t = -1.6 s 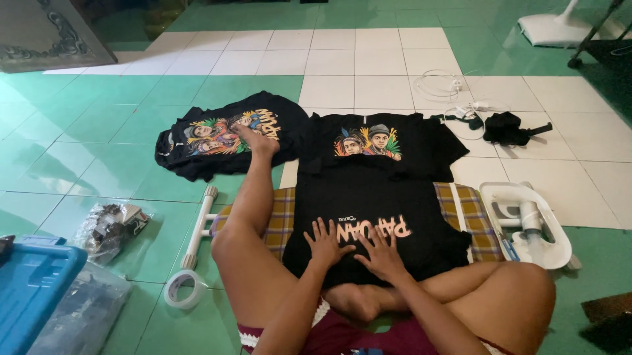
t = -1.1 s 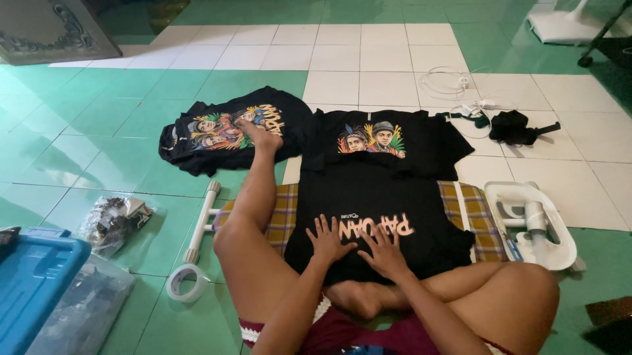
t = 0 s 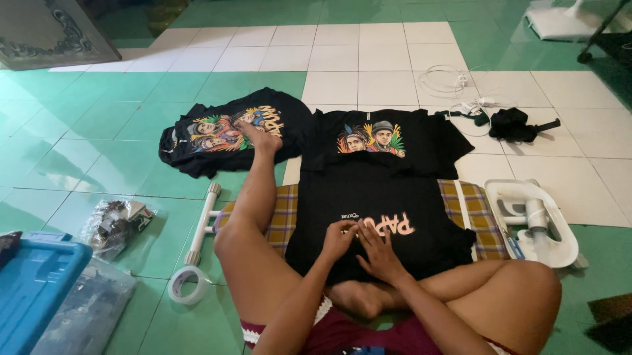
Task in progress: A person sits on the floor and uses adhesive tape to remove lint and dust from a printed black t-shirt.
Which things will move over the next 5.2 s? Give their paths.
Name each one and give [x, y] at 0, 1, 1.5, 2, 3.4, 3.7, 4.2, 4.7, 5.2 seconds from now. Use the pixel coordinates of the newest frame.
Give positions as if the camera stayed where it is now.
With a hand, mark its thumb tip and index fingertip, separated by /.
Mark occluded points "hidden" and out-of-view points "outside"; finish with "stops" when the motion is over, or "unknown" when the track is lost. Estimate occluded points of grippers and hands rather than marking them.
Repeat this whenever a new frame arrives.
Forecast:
small piece of clear adhesive tape: [357, 227] [376, 229] [377, 231] [377, 229] [362, 232] stops
left hand: [358, 228]/[358, 225] [356, 243]/[347, 222] [355, 244]/[347, 222] [356, 245]/[349, 224] [362, 231]/[362, 226] [363, 234]/[365, 227] stops
right hand: [357, 255]/[356, 228] [361, 248]/[370, 226] [362, 247]/[371, 226] [363, 249]/[368, 227] [362, 256]/[361, 255] stops

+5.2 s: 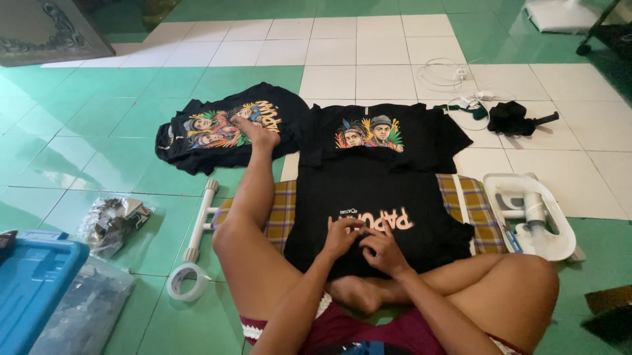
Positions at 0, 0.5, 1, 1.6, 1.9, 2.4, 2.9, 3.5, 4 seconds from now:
right hand: [364, 247]/[362, 246] [366, 247]/[361, 245] [363, 248]/[360, 247] [364, 249]/[360, 247] [363, 249]/[360, 249] [362, 251]/[358, 251] [362, 238]/[364, 241] [371, 233]/[376, 223] [376, 234]/[378, 215]

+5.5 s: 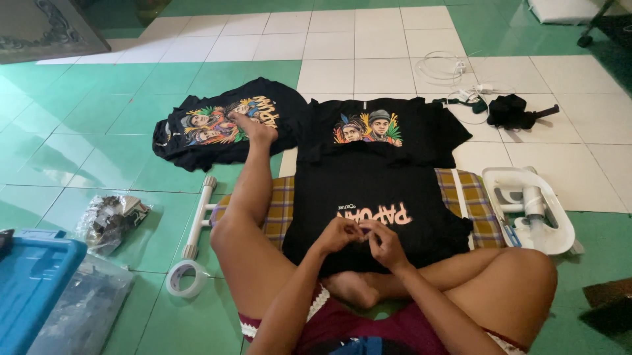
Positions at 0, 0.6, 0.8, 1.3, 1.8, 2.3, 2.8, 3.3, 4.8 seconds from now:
small piece of clear adhesive tape: [363, 230] [366, 230] [369, 229] [368, 216] [385, 215] [392, 217] [382, 220] [372, 221] [372, 222]
left hand: [364, 243]/[364, 236] [363, 236]/[363, 230] [367, 235]/[366, 232] [358, 220]/[359, 216] [362, 240]/[348, 213] stops
right hand: [369, 232]/[358, 225] [373, 229]/[364, 221] [376, 226]/[369, 215] [376, 226]/[374, 213] [372, 225]/[378, 209] [371, 230]/[380, 210] [364, 234]/[369, 212] [360, 236]/[361, 215] [358, 237]/[362, 216]

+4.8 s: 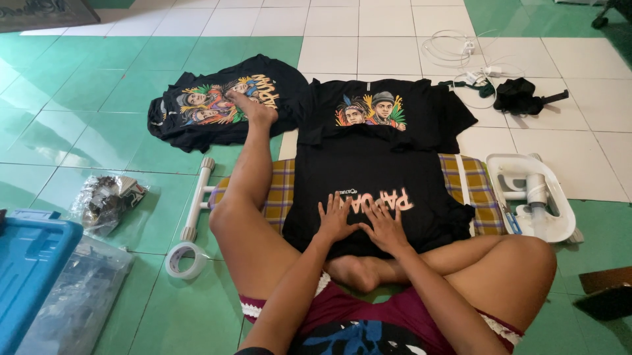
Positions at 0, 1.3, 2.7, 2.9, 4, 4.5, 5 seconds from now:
small piece of clear adhesive tape: [373, 207] [385, 200] stops

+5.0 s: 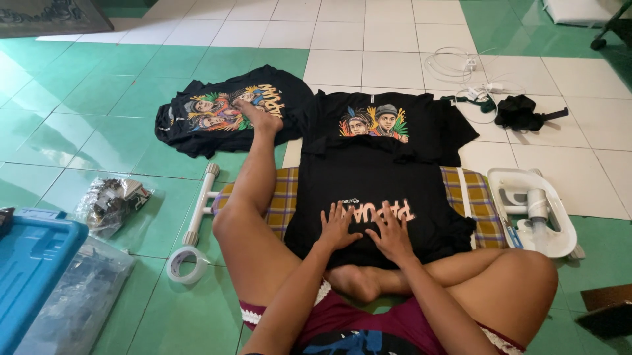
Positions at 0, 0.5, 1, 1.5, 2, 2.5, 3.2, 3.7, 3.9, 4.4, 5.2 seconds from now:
right hand: [367, 230]/[372, 210] [368, 228]/[373, 209] [371, 226]/[378, 209] [371, 226]/[377, 210] [368, 228]/[376, 207] [368, 228]/[374, 209] [363, 231]/[365, 210] [364, 232]/[361, 213] [365, 232]/[361, 213] [365, 231]/[362, 210] [365, 234]/[360, 215]

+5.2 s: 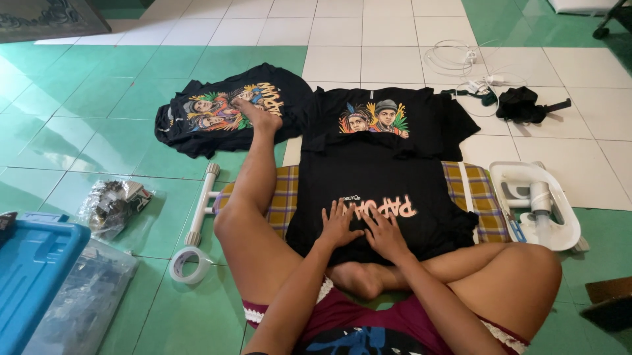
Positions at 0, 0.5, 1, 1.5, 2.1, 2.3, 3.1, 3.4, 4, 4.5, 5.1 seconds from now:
small piece of clear adhesive tape: [377, 214] [377, 214] [381, 210] [378, 215] [380, 212] [373, 218] [354, 222] [352, 224] [351, 224] [355, 220] [357, 219]
left hand: [363, 234]/[353, 207] [365, 233]/[343, 201] [362, 232]/[357, 209] [363, 234]/[351, 206] [362, 235]/[349, 206] [359, 235]/[338, 202] [354, 236]/[330, 202] [352, 234]/[330, 202] [347, 227]/[330, 202] [346, 229]/[330, 202] [352, 233]/[330, 202]
right hand: [366, 231]/[361, 212] [368, 229]/[362, 209] [365, 228]/[364, 206] [365, 229]/[362, 208] [363, 229]/[364, 207] [356, 234]/[356, 209] [343, 247]/[342, 218] [343, 251]/[339, 219] [343, 247]/[338, 218] [346, 243]/[340, 216] [345, 243]/[343, 214]

